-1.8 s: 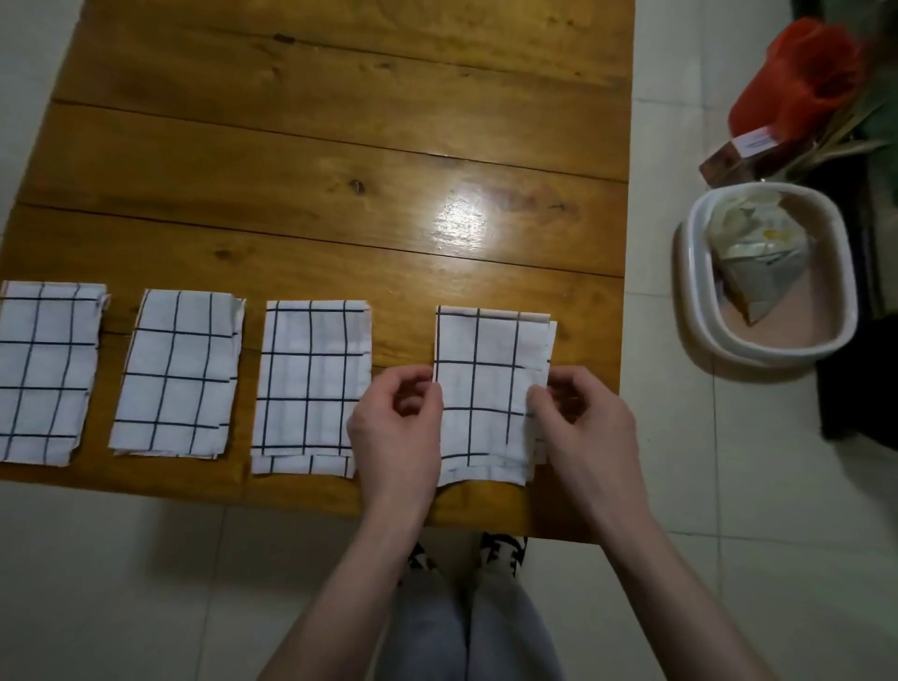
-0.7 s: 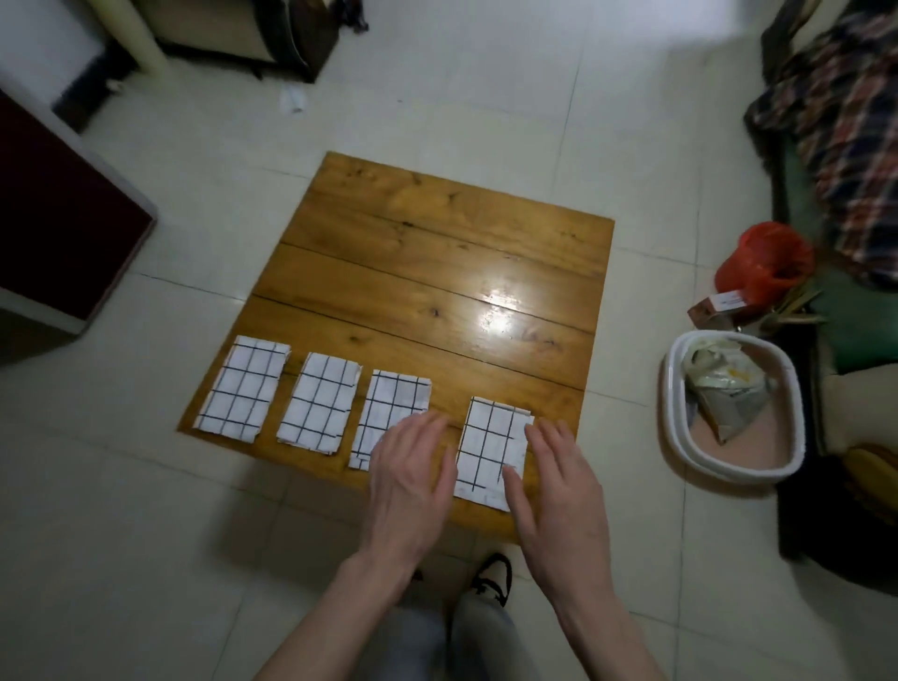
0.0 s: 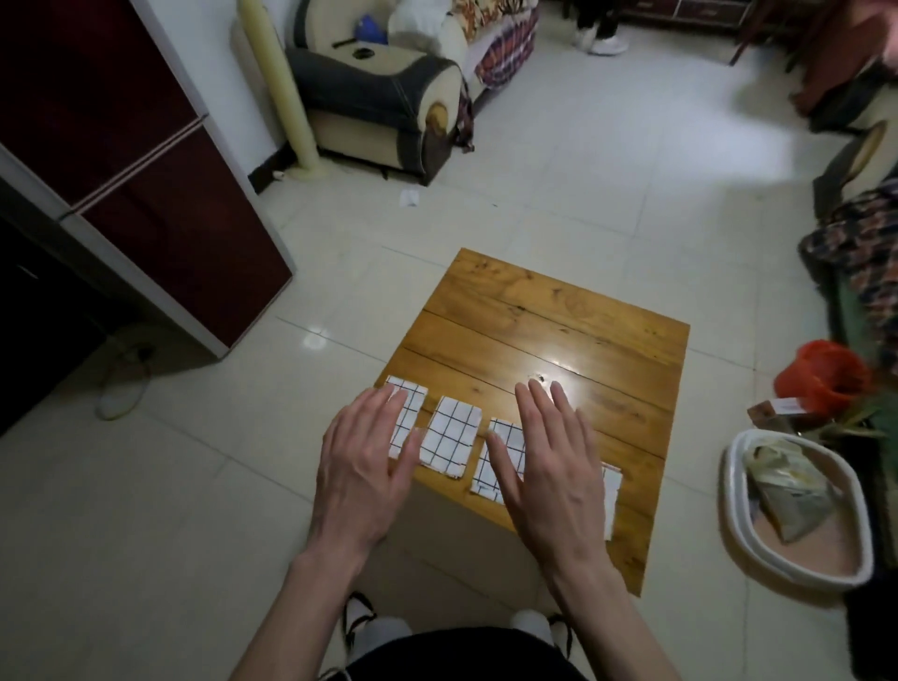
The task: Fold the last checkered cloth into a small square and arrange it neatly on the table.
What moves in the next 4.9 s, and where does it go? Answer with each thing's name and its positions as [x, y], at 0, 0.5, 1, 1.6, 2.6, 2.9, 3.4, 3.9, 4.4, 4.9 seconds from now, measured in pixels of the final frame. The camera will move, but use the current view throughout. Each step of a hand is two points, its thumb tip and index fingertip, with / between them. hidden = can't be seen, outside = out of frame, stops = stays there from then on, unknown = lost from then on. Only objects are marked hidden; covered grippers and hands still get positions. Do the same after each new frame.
left hand: [413, 431]/[398, 393] [309, 402]/[309, 366] [329, 361]/[330, 331] [352, 352]/[357, 333] [380, 419]/[389, 399] [382, 418]/[392, 399] [383, 415]/[392, 395] [405, 419]/[416, 401] [434, 446]/[440, 422] [440, 441]/[445, 421]
right hand: [491, 433]/[526, 386] [366, 415]/[417, 378] [375, 359]/[421, 336] [380, 358]/[414, 338] [386, 423]/[405, 402] [389, 425]/[409, 406] [389, 422]/[409, 402] [429, 431]/[446, 411] [443, 449]/[461, 430] [448, 450]/[466, 430]

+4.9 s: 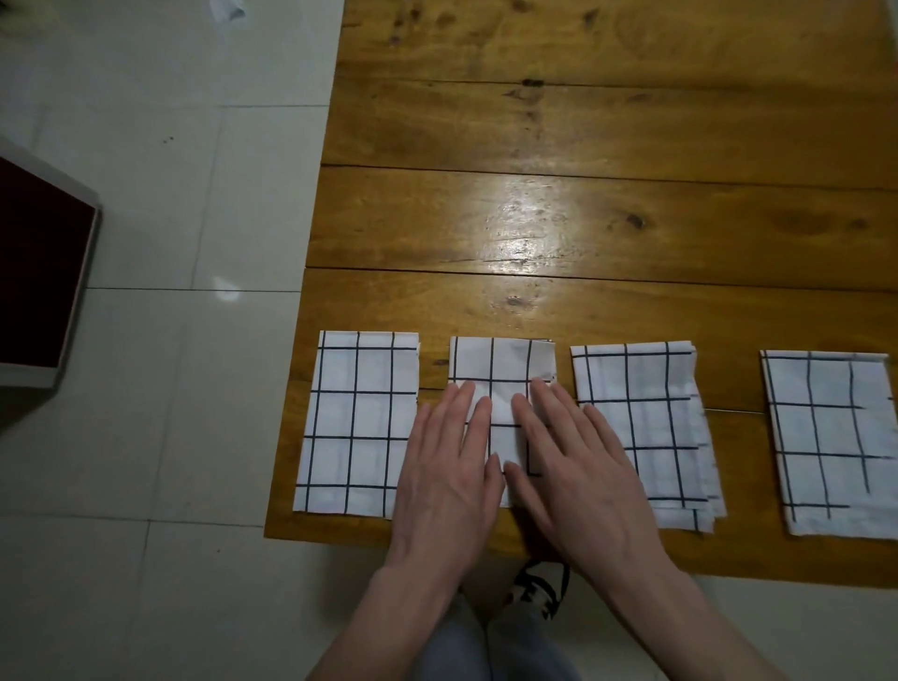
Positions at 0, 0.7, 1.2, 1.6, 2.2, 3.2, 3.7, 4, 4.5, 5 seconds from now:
left hand: [491, 451]/[481, 398] [489, 460]/[479, 401] [516, 446]/[514, 397] [621, 468]/[612, 411] [624, 476]/[605, 411] [643, 465]/[621, 403] [657, 459]/[636, 394] [738, 462]/[719, 405] [816, 490]/[795, 431] [809, 483]/[787, 420]
right hand: [515, 458]/[529, 396] [515, 460]/[526, 399] [568, 447]/[581, 385] [659, 460]/[665, 397] [654, 468]/[650, 401] [672, 465]/[668, 397] [688, 454]/[685, 390] [784, 467]/[780, 403] [859, 478]/[842, 415] [857, 466]/[837, 409]

